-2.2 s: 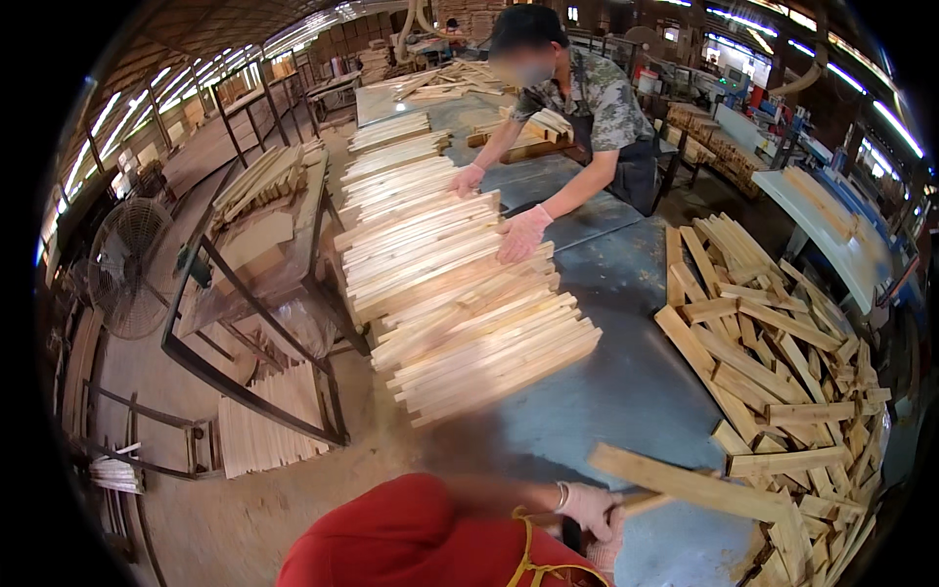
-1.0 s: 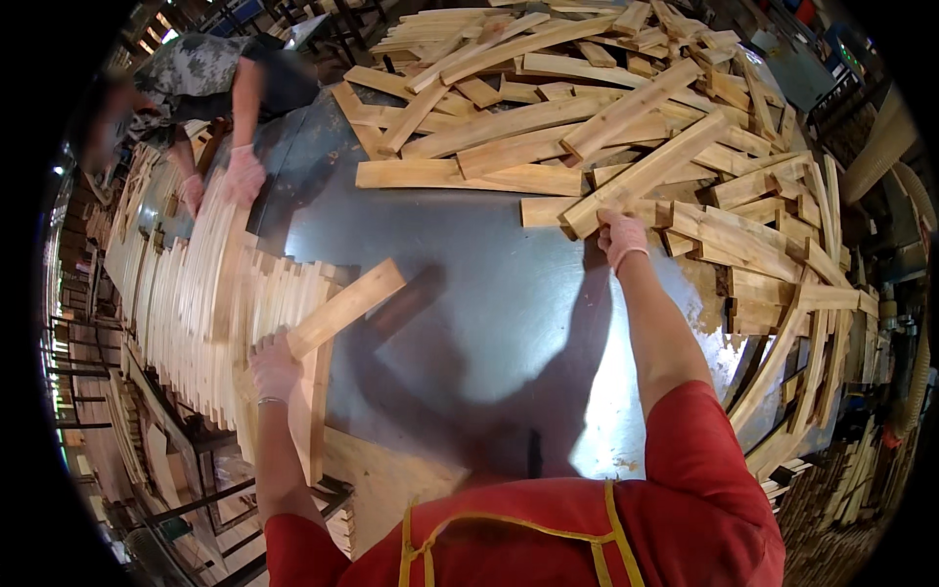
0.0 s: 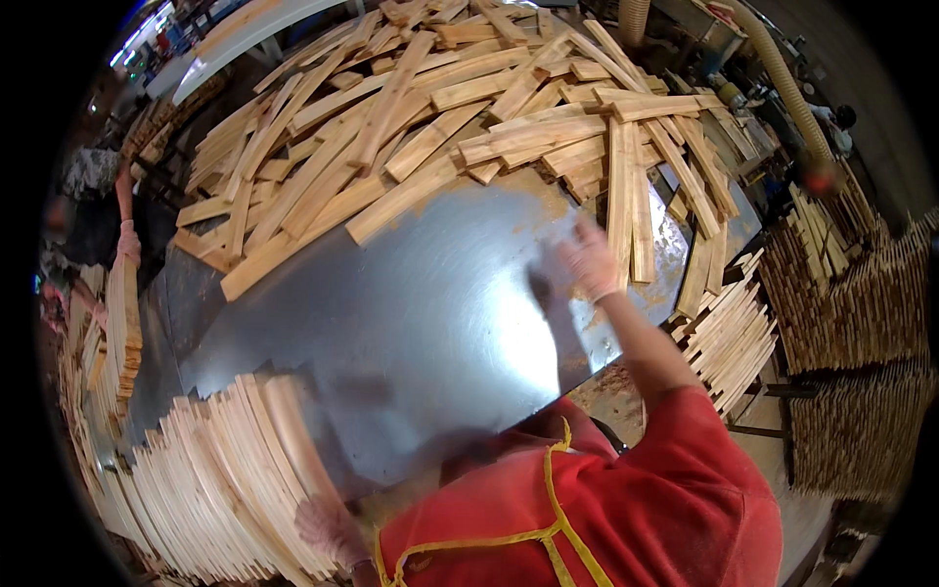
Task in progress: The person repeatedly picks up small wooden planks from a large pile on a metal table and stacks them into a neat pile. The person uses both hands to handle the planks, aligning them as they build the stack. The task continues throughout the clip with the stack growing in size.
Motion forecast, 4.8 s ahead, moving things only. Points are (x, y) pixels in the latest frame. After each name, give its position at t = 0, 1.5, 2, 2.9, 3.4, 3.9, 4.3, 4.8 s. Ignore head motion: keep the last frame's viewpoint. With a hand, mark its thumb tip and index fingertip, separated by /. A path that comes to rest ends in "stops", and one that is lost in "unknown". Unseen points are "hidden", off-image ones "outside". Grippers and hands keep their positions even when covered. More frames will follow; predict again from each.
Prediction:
golden wooden plank: (621, 201) (342, 392) (347, 369) (350, 444) (306, 479) hidden hidden hidden
light wooden plank: hidden (638, 161) (617, 186) (369, 408) (324, 468) hidden hidden hidden
yellowish wooden plank: hidden hidden hidden hidden hidden (637, 188) (537, 275) (349, 438)
pair of wooden planks: hidden hidden hidden hidden hidden (600, 176) (600, 176) (506, 277)
left hand: (338, 504)/(316, 501) (348, 498)/(311, 492) (329, 410)/(310, 372) (416, 409)/(398, 405) (378, 452)/(341, 437) (424, 438)/(395, 416) (476, 391)/(440, 357) (373, 487)/(337, 470)
right hand: (546, 245)/(564, 230) (461, 347)/(445, 315) (597, 194)/(613, 190) (443, 429)/(428, 414) (522, 309)/(527, 312) (625, 177)/(643, 193) (529, 301)/(519, 293) (546, 237)/(555, 240)

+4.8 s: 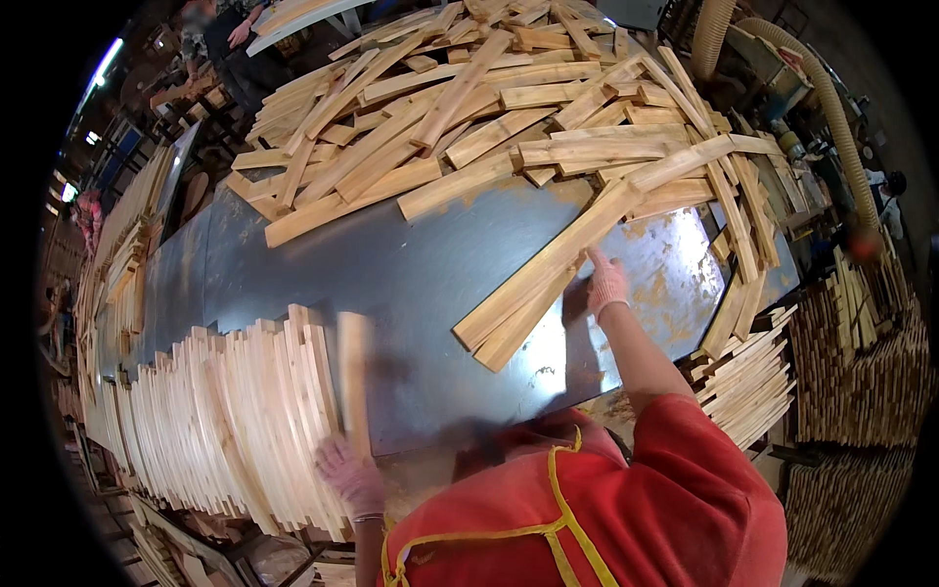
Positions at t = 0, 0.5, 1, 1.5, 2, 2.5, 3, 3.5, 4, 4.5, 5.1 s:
yellowish wooden plank: (355, 404) (336, 424) (336, 424) hidden hidden hidden hidden hidden hidden hidden hidden
pair of wooden planks: (540, 282) (439, 363) (423, 342) (357, 411) (343, 430) (343, 430) hidden hidden hidden hidden hidden
long tan wooden plank: hidden (629, 205) (564, 260) (483, 324) (225, 426) (227, 440) hidden hidden hidden hidden hidden
light wooden plank: hidden hidden hidden hidden hidden hidden (650, 245) (496, 318) (484, 355) (437, 374) (345, 418)
knotty wooden plank: hidden hidden hidden hidden hidden hidden (560, 188) (560, 188) (438, 246) (446, 373) (366, 415)
left hand: (366, 456)/(336, 432) (464, 424)/(423, 383) (422, 406)/(385, 369) (386, 462)/(348, 444) (276, 465)/(267, 460) (267, 470)/(258, 482) (313, 468)/(274, 455) (505, 374)/(467, 338) (487, 418)/(456, 392) (458, 404)/(426, 395) (403, 422)/(364, 399)
right hand: (585, 248)/(593, 253) (549, 279)/(554, 275) (582, 245)/(578, 237) (497, 284)/(480, 296) (384, 367)/(387, 336) (454, 397)/(462, 374) (605, 250)/(619, 239) (511, 323)/(505, 309) (518, 256)/(500, 222) (463, 457)/(468, 432) (580, 212)/(575, 222)

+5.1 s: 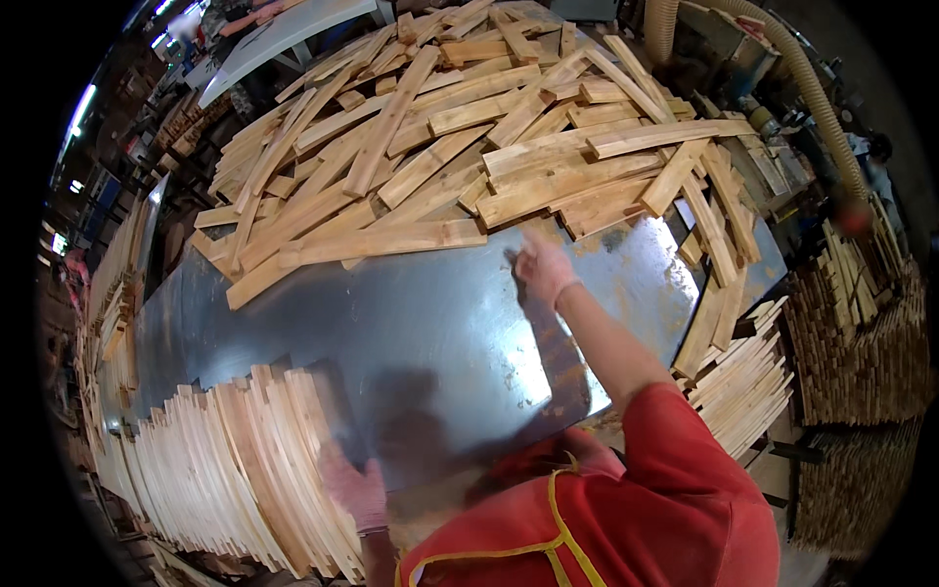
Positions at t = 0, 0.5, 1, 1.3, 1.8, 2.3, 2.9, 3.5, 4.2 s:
broad yellowish wooden plank: (569, 189) (560, 284) (423, 393) (395, 298) (567, 172) (498, 224) (439, 341) (536, 268) (414, 366)
tan wooden plank: hidden hidden (491, 320) (491, 320) (513, 304) (504, 341) (385, 456) (347, 459) (346, 463)
pale wooden plank: hidden hidden hidden hidden hidden (564, 148) (564, 148) (564, 148) (587, 152)
left hand: (370, 463)/(330, 444) (450, 445)/(412, 411) (448, 476)/(436, 455) (426, 479)/(417, 456) (479, 459)/(450, 429) (505, 444)/(476, 401) (429, 541)/(418, 516) (391, 508)/(348, 491) (451, 452)/(414, 426)
right hand: (529, 234)/(525, 245) (526, 326)/(516, 321) (442, 484)/(434, 479) (433, 396)/(429, 389) (535, 257)/(523, 235) (497, 215)/(485, 203) (444, 350)/(450, 335) (445, 318)/(456, 290) (564, 184)/(550, 140)

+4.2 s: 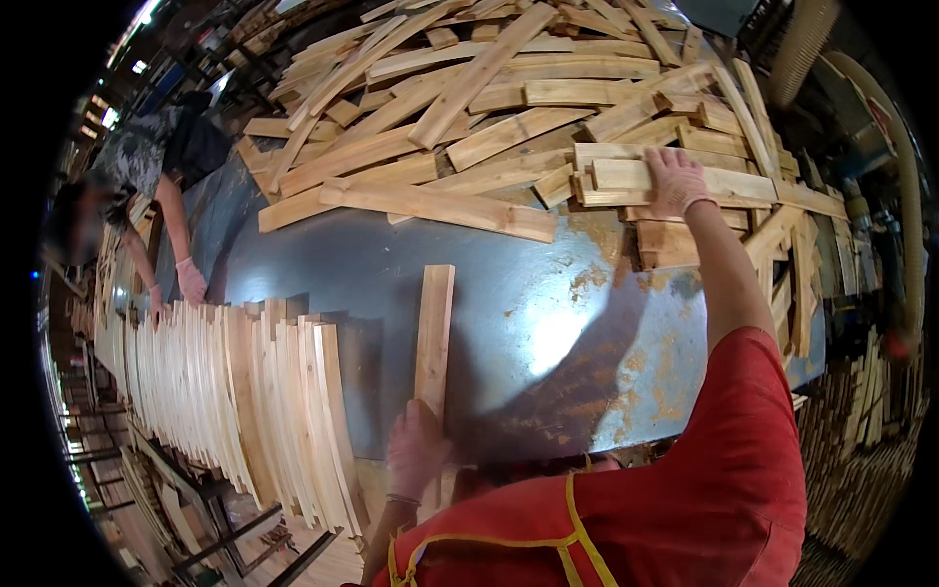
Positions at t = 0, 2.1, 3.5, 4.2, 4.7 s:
pale wooden plank: (682, 182) (355, 387) hidden hidden hidden
pinkish tan wooden plank: (437, 205) (413, 238) (370, 385) hidden hidden
long light wooden plank: hidden hidden (741, 267) (468, 399) (395, 382)
golden wooden plank: hidden hidden (595, 232) (595, 232) (457, 238)
left hand: (444, 442)/(415, 406) (381, 456)/(355, 435) (377, 456)/(360, 432) (414, 453)/(383, 418) (410, 451)/(382, 418)
right hand: (646, 203)/(645, 151) (428, 277)/(435, 222) (715, 284)/(739, 282) (415, 484)/(430, 466) (521, 245)/(513, 199)

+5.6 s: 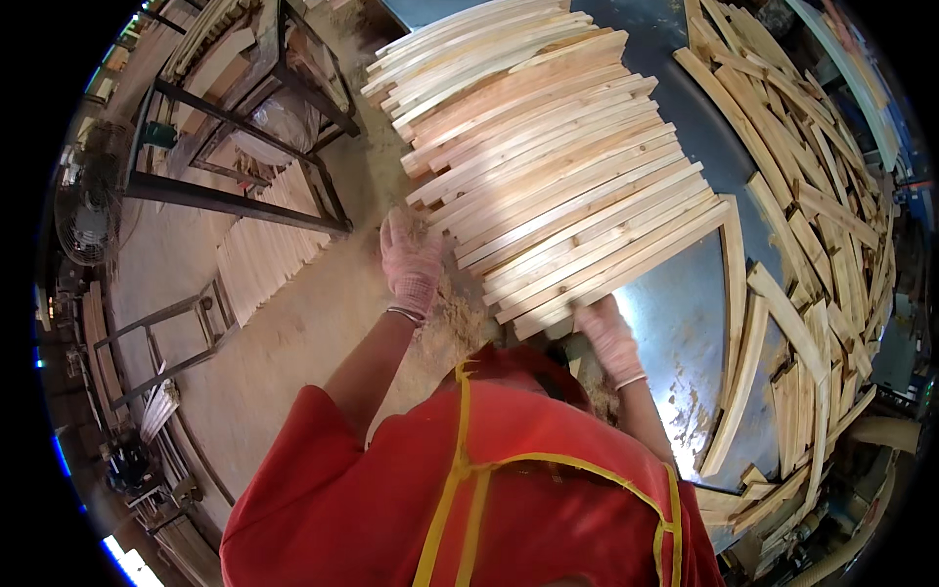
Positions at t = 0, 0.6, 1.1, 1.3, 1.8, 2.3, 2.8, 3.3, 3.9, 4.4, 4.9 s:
long pale wooden plank: (732, 301) (736, 248) (661, 197) (536, 207) (471, 85) (480, 92) stops
tan wooden plank: hidden hidden (743, 278) (743, 278) (722, 265) (637, 264) (637, 264) hidden hidden hidden hidden
yellowish wooden plank: (738, 384) (738, 384) (738, 384) (738, 384) (738, 384) (738, 384) (654, 306) (710, 309) hidden hidden hidden
bundle of wooden planks: hidden hidden hidden hidden (608, 228) (608, 228) (586, 217) (628, 275) (747, 232) (653, 267) (629, 250)
left hand: (436, 231)/(395, 208) (506, 293)/(515, 289) (588, 265)/(596, 226) (542, 240)/(547, 220) (443, 124)/(439, 79) (465, 212)/(465, 164) (426, 206)/(438, 218) (541, 246)/(517, 221) (723, 212)/(680, 141) (591, 216)/(608, 181) (516, 187)/(520, 142)
right hand: (578, 308)/(590, 289) (726, 275)/(736, 271) (625, 265)/(661, 222) (596, 332)/(615, 262) (711, 317)/(739, 298) (646, 295)/(653, 293) (640, 304)/(652, 292) (703, 278)/(704, 279) (786, 270)/(789, 256) (693, 324)/(725, 301) (648, 334)/(670, 308)

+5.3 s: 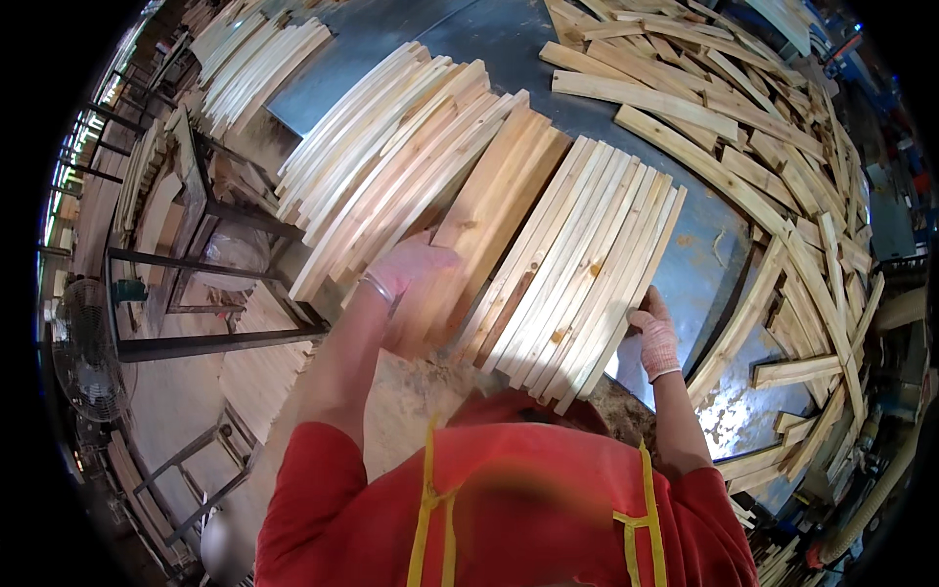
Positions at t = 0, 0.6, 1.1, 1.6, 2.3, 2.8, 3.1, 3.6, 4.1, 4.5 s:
bundle of wooden planks: (569, 267) (569, 267) (569, 267) (536, 266) stops
orange-brown wooden plank: (472, 227) (492, 242) (485, 222) (463, 218) hidden hidden hidden hidden hidden hidden
wooden plank with dark streak: (528, 264) (528, 264) (528, 264) (528, 264) (528, 264) (544, 209) (505, 234) (485, 232) (477, 204) (527, 233)
light wooden plank: hidden hidden hidden hidden (557, 297) (557, 297) (557, 297) (602, 287) (605, 266) (716, 234)
left hand: (455, 251)/(460, 237) (413, 370)/(399, 355) (413, 311)/(436, 317) (410, 323)/(435, 323) (388, 316)/(406, 308) (443, 326)/(423, 271) (467, 322)/(452, 308) (416, 309)/(426, 316) (432, 236)/(442, 226) (515, 296)/(494, 262)
right hand: (632, 313)/(643, 285) (616, 299)/(643, 278) (623, 295)/(644, 278) (600, 304)/(606, 280) (607, 300)/(608, 282) (578, 306)/(580, 286) (574, 299)/(593, 274) (590, 296)/(615, 267) (583, 268)/(610, 253) (528, 267)/(538, 252)

